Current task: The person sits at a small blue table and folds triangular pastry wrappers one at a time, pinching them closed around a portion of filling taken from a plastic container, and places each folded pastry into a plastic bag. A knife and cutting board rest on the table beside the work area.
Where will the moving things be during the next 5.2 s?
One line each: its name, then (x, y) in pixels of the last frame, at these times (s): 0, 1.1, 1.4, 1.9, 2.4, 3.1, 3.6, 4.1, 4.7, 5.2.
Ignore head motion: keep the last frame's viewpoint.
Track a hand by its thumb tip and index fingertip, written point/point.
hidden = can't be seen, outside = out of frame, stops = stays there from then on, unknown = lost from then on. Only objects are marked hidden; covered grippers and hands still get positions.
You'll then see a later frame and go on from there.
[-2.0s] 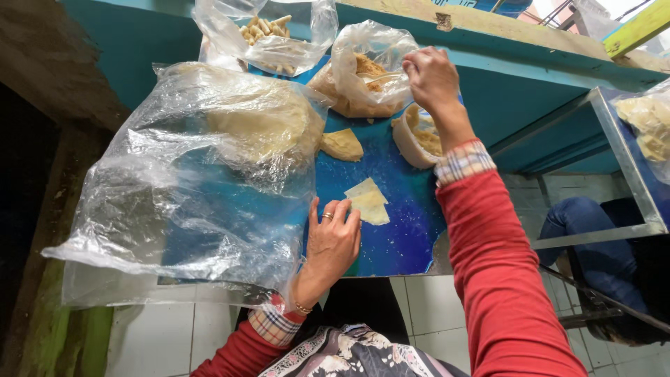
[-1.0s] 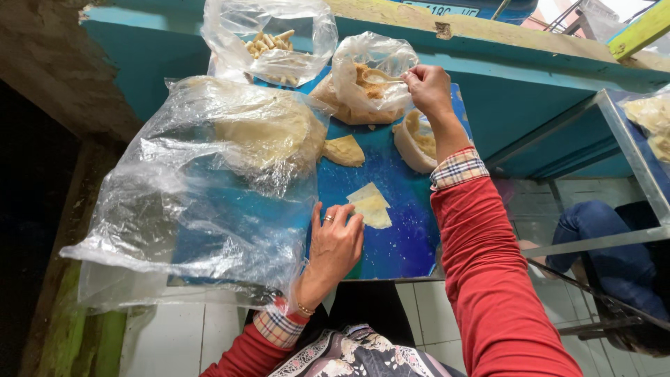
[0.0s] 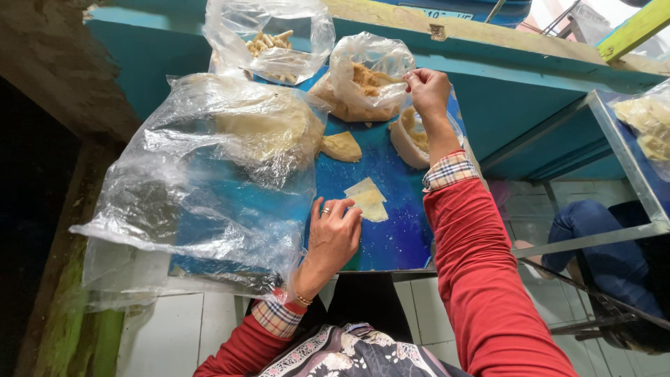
small plastic spoon: (387, 84) (384, 202) (388, 205) (406, 182) hidden hidden hidden hidden hidden hidden
triangular pastry wrapper: (371, 205) (371, 205) (371, 205) (371, 205) (371, 205) (369, 206) (368, 207) (370, 220) (370, 215) (368, 220)
left hand: (360, 220)/(359, 214) (355, 214)/(365, 202) (358, 217)/(371, 205) (349, 213)/(353, 202) (350, 209)/(345, 206) (354, 204)/(349, 203) (354, 205)/(347, 207) (365, 224)/(359, 218) (365, 227)/(360, 225) (364, 222)/(360, 219)
right hand: (405, 70)/(403, 74) (407, 198)/(403, 197) (409, 204)/(406, 199) (433, 178)/(426, 178) (365, 73)/(367, 74) (381, 213)/(386, 212) (380, 212)/(386, 212) (375, 225)/(379, 216) (370, 230)/(370, 223) (373, 226)/(375, 221)

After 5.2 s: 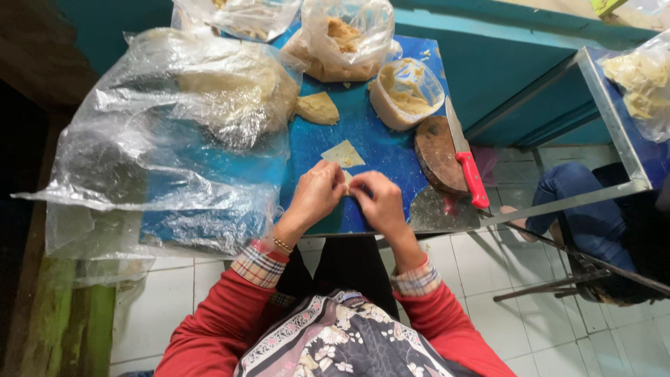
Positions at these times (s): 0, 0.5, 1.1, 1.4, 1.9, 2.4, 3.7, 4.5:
left hand: (342, 184)/(339, 182) (345, 189)/(342, 189) (347, 198)/(342, 195) (345, 186)/(343, 186) (342, 188)/(342, 187) (341, 181)/(339, 181) (334, 178)/(332, 157) (346, 183)/(347, 160)
right hand: (351, 188)/(353, 183) (350, 188)/(352, 184) (352, 190)/(354, 184) (354, 190)/(354, 185) (367, 172)/(356, 165) (349, 182)/(350, 173) (362, 169)/(347, 158) (404, 123)/(406, 115)

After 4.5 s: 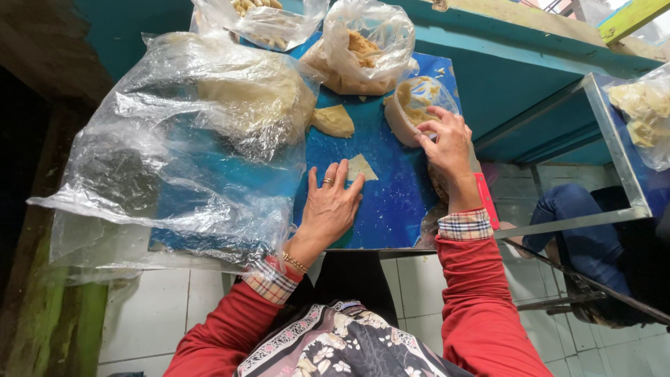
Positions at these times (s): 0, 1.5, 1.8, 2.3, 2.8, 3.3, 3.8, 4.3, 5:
triangular pastry wrapper: (360, 169) (360, 169) (360, 169) (358, 170) (350, 175) (352, 175) (347, 188) stops
left hand: (358, 198)/(360, 175) (357, 197)/(359, 174) (360, 198)/(359, 173) (358, 200)/(361, 174) (347, 186)/(354, 179) (341, 177)/(340, 174) (335, 195)/(333, 192) (337, 210)/(339, 198) (339, 204)/(340, 204)
right hand: (417, 139)/(419, 132) (409, 167)/(393, 151) (424, 154)/(416, 132) (369, 180)/(376, 174) (374, 175)/(375, 169) (360, 176)/(365, 170) (366, 195)/(364, 188) (384, 59)/(385, 51) (393, 36)/(394, 40)

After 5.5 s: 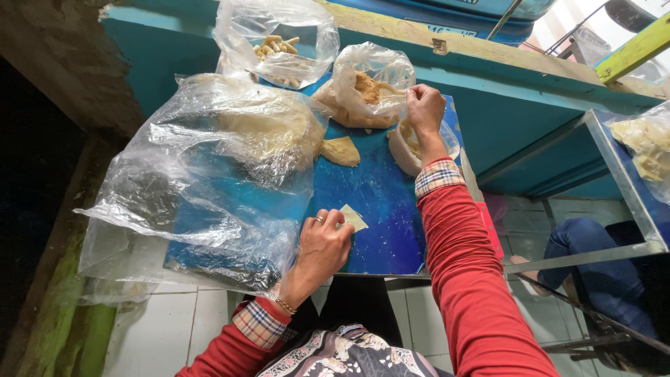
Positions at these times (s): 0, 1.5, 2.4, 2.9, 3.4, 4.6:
small plastic spoon: (394, 94) hidden (391, 96) (396, 99) (368, 216) (390, 96)
left hand: (347, 236)/(347, 235) (347, 229)/(349, 225) (348, 230)/(350, 226) (347, 227)/(349, 223) (336, 223)/(342, 215) (335, 223)/(336, 217)
right hand: (406, 83)/(408, 85) (366, 81)/(367, 82) (407, 92)/(408, 94) (412, 94)/(412, 97) (392, 213)/(391, 209) (399, 96)/(397, 83)

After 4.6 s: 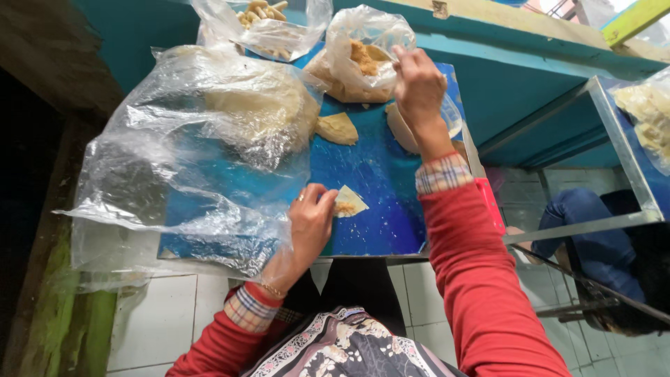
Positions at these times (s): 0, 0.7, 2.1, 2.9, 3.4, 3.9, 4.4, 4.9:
right hand: (398, 66)/(396, 52) (359, 205)/(364, 202) (347, 211)/(353, 208) (346, 204)/(351, 199) stops

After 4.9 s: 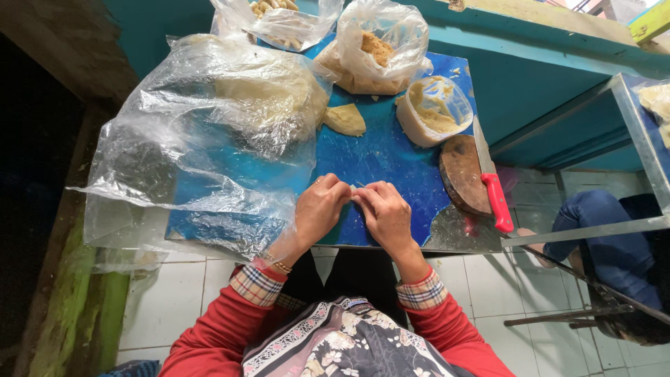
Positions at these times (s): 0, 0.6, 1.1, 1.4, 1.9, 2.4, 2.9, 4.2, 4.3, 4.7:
left hand: (348, 196)/(347, 195) (348, 194)/(349, 195) (348, 194)/(348, 193) (347, 192)/(349, 192) (347, 195)/(346, 188) (352, 186)/(349, 186) (352, 183)/(348, 186) (342, 178)/(346, 173) (347, 184)/(349, 179) (346, 186)/(343, 187)
right hand: (354, 197)/(356, 193) (424, 147)/(436, 128) (380, 195)/(354, 187) (379, 191)/(359, 180) (360, 193)/(362, 189) (359, 195)/(363, 180) (339, 19)/(339, 19) (378, 176)/(368, 169) (373, 190)/(362, 181) (346, 127)/(350, 116)

